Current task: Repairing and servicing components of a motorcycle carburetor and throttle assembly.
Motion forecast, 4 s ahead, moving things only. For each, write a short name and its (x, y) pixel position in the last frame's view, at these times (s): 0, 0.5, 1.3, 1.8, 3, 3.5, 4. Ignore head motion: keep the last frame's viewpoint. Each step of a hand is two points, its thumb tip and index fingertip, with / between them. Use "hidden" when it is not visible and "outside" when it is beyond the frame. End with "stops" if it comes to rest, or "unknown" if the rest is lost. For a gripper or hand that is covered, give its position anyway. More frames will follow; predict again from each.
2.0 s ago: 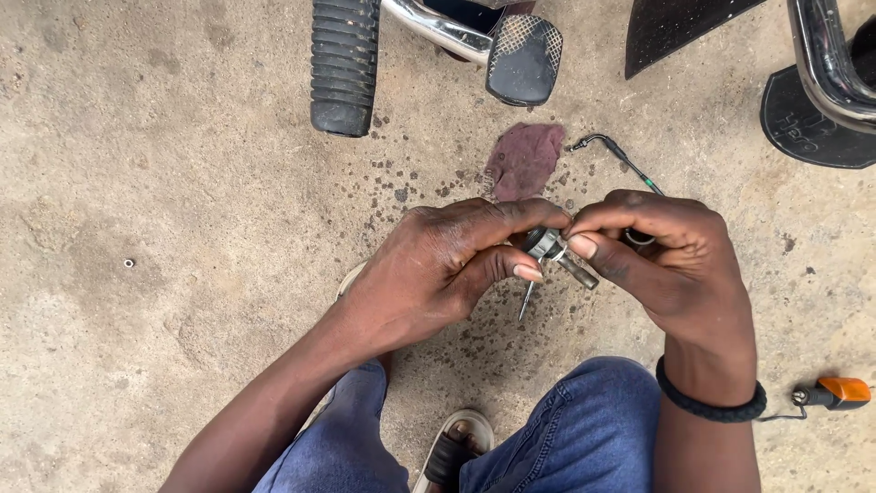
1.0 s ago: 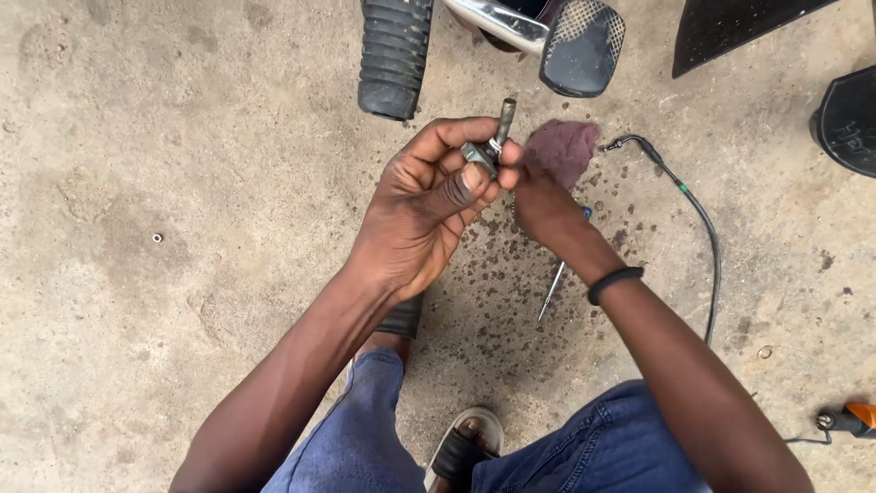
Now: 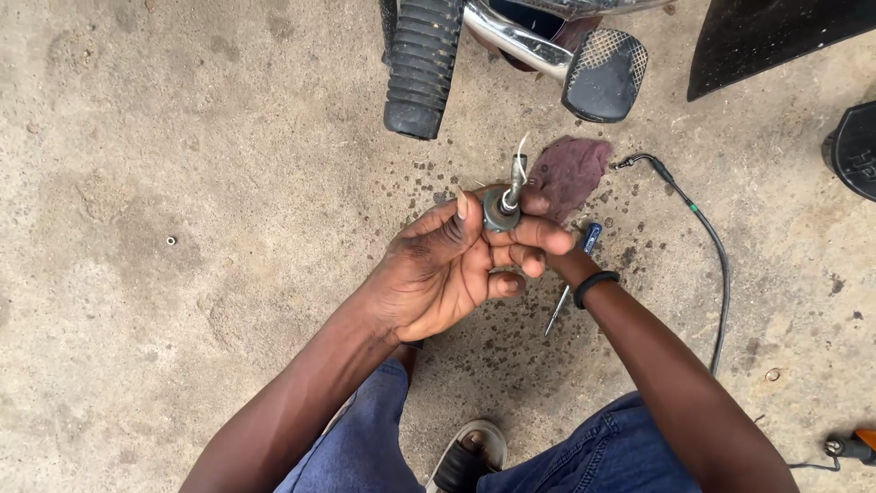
metal carburetor cap with bent tube: (504, 204) (532, 216) (577, 237) (581, 243) (563, 231) (560, 239) (563, 257)
small white glue tube: hidden (656, 247) (618, 259) (612, 257) (608, 210) hidden hidden
white thread: (520, 164) (553, 185) (609, 213) (593, 219) (547, 232) (557, 260) (581, 259)
left hand: (465, 196)/(539, 206) (516, 227)/(554, 201) (561, 250)/(590, 230) (574, 260)/(595, 234) (528, 228)/(579, 224) (542, 265)/(573, 223) (554, 274)/(574, 233)
right hand: (516, 209)/(504, 213) (654, 261)/(662, 240) (625, 265)/(638, 246) (618, 265)/(631, 247) (610, 221)/(606, 204) (552, 197)/(540, 180) (581, 294)/(581, 267)

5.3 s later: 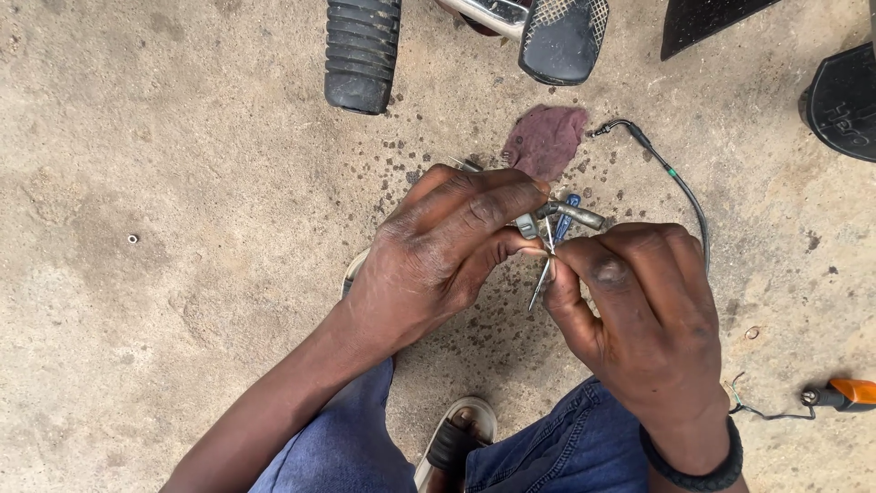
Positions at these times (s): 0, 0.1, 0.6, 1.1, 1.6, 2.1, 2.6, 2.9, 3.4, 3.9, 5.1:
metal carburetor cap with bent tube: (547, 216) (551, 218) (567, 270) (551, 233) (541, 219) (540, 224) (532, 226) (538, 221) (516, 197) (499, 180) (477, 201)
small white glue tube: hidden hidden (485, 195) hidden hidden hidden hidden hidden hidden hidden (542, 143)
white thread: (550, 237) (551, 239) (567, 251) (561, 231) (552, 230) (554, 217) (548, 227) (547, 224) (524, 202) (505, 179) (480, 202)
left hand: (524, 250)/(541, 193) (522, 255)/(545, 197) (484, 285)/(568, 223) (528, 263)/(555, 207) (538, 254)/(546, 202) (530, 256)/(544, 203) (504, 256)/(538, 196) (514, 253)/(543, 196) (505, 220)/(529, 175) (474, 198)/(503, 160) (440, 203)/(481, 191)
right hand: (558, 260)/(567, 246) (563, 257)/(573, 249) (587, 246)/(602, 232) (560, 248)/(568, 235) (567, 247)/(559, 229) (562, 249)/(565, 226) (550, 232)/(554, 219) (548, 246)/(551, 215) (535, 251)/(536, 203) (576, 232)/(571, 200) (553, 151)/(546, 132)

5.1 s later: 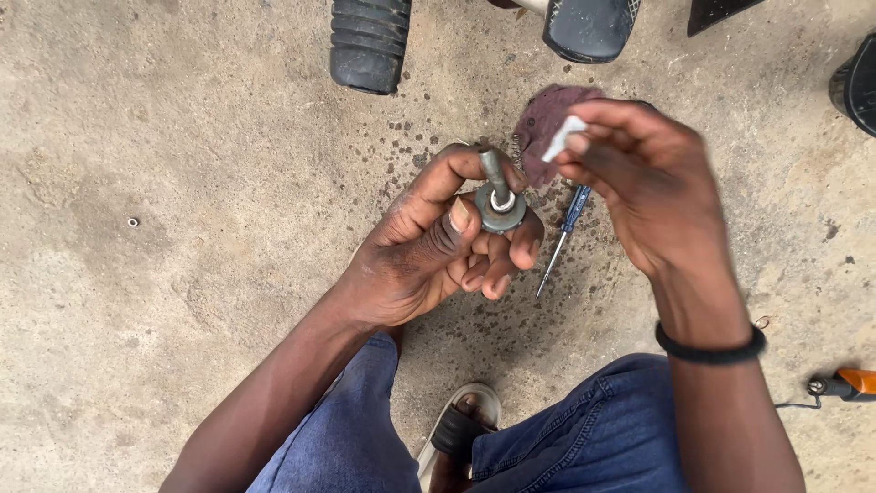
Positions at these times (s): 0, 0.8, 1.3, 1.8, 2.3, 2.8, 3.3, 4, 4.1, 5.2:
metal carburetor cap with bent tube: (500, 203) (533, 219) (531, 218) (534, 218) (539, 219) (537, 218) (541, 221) (542, 201) (542, 201) (551, 197)
small white glue tube: (564, 137) (588, 221) (585, 217) (585, 216) (588, 220) (588, 219) (592, 221) (582, 243) (569, 251) (602, 224)
white thread: (502, 204) (534, 225) (532, 224) (536, 223) (539, 228) (539, 225) (542, 229) (547, 209) (548, 209) (559, 197)
left hand: (460, 204)/(504, 192) (490, 225)/(536, 210) (492, 224)/(538, 213) (522, 230)/(563, 207) (534, 248)/(567, 198) (534, 243)/(564, 198) (534, 248)/(566, 202) (536, 241)/(554, 176) (535, 241)/(555, 172) (529, 232)/(555, 174)
right hand: (577, 146)/(570, 126) (606, 224)/(625, 200) (603, 222)/(621, 209) (596, 229)/(618, 199) (602, 228)/(624, 199) (601, 227)/(622, 202) (604, 228)/(623, 199) (587, 262)/(620, 244) (582, 269)/(614, 252) (618, 236)/(658, 218)

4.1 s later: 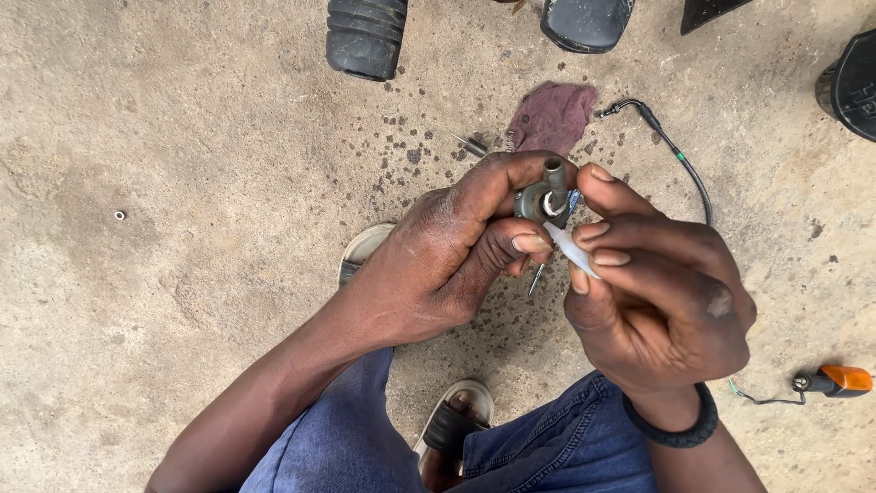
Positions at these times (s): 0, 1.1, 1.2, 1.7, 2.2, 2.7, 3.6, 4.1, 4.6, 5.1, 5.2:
metal carburetor cap with bent tube: (545, 199) (553, 195) (552, 194) (550, 192) (545, 187) (552, 193) (567, 205) (564, 227) (550, 205) (523, 158) (528, 157)
small white glue tube: (571, 249) (604, 224) (601, 221) (603, 215) (606, 210) (595, 208) (650, 212) (602, 228) (647, 203) (635, 203) (604, 205)
white thread: (550, 207) (561, 195) (560, 194) (560, 195) (554, 185) (559, 189) (560, 201) (559, 203) (558, 205) hidden hidden
left hand: (538, 238)/(558, 170) (530, 230)/(558, 171) (535, 233)/(559, 174) (544, 238)/(565, 170) (547, 241)/(535, 154) (557, 244)/(521, 183) (551, 235)/(537, 200) (529, 230)/(532, 213) (549, 235)/(542, 178) (497, 163)/(526, 168) (497, 158)/(519, 179)
right hand: (583, 268)/(616, 252) (621, 235)/(660, 219) (615, 237)/(652, 220) (621, 232)/(659, 211) (617, 224)/(652, 207) (588, 227)/(626, 214) (661, 221)/(703, 209) (617, 230)/(643, 213) (653, 211)/(684, 205) (649, 203)/(678, 199) (620, 212)/(656, 198)

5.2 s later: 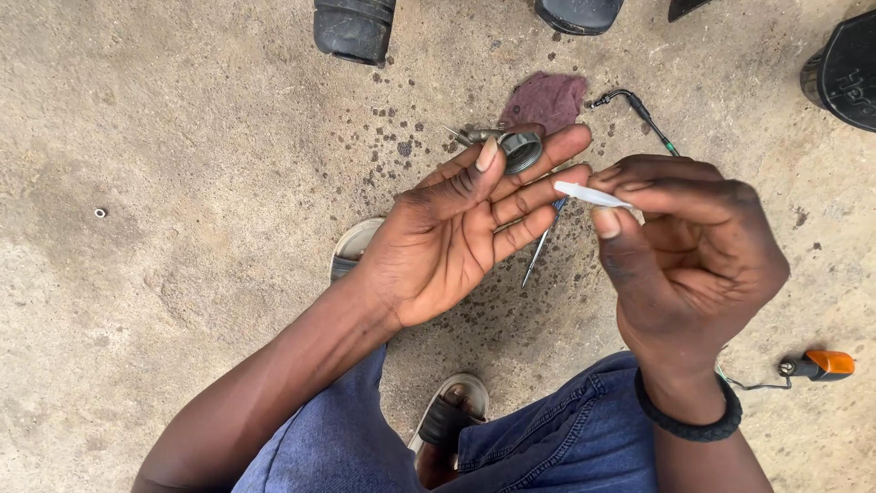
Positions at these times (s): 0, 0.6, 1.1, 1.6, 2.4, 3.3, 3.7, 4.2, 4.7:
metal carburetor cap with bent tube: (515, 148) (526, 157) (528, 154) (520, 151) (511, 153) (491, 158) (488, 160) (504, 165) (568, 202)
small white glue tube: (593, 196) (550, 166) (546, 173) (553, 161) (540, 152) (521, 196) (514, 215) stops
left hand: (483, 149)/(506, 171) (484, 157)/(541, 161) (485, 156)/(531, 178) (476, 153)/(528, 157) (478, 154)/(516, 162) (455, 148)/(494, 154) (454, 152)/(489, 158) (472, 157)/(514, 164) outside
right hand: (609, 203)/(646, 187) (556, 181)/(576, 168) (545, 183)/(571, 167) (550, 173)/(578, 161) (539, 164)/(559, 156) (556, 168)/(549, 153) (542, 151)/(533, 134) (497, 201)/(514, 139) (551, 222)/(584, 175)

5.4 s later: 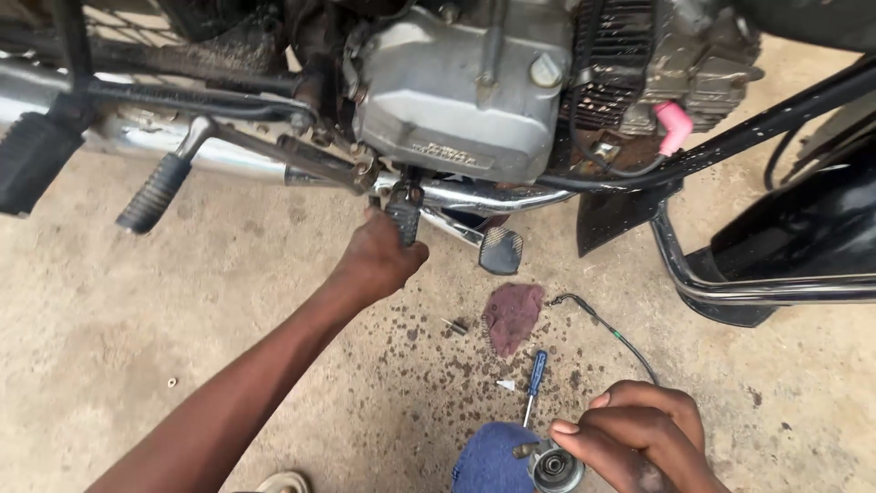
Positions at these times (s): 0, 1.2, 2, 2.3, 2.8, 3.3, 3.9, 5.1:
metal carburetor cap with bent tube: (553, 467) (632, 298) (635, 296) (649, 297) (616, 295) (611, 303) (617, 283) (603, 258)
left hand: (418, 247)/(384, 230) (414, 247)/(380, 228) (415, 255)/(378, 220) (406, 263)/(363, 223) (576, 297)/(588, 245) (562, 310)/(575, 267) (438, 295)/(450, 254) (422, 272)/(428, 261)
right hand: (553, 450)/(552, 420) (605, 299)/(668, 276) (661, 284)/(661, 281) (610, 285)/(678, 285) (581, 290)/(650, 276) (599, 280)/(652, 274) (577, 281)/(649, 271) (565, 265)/(637, 241)

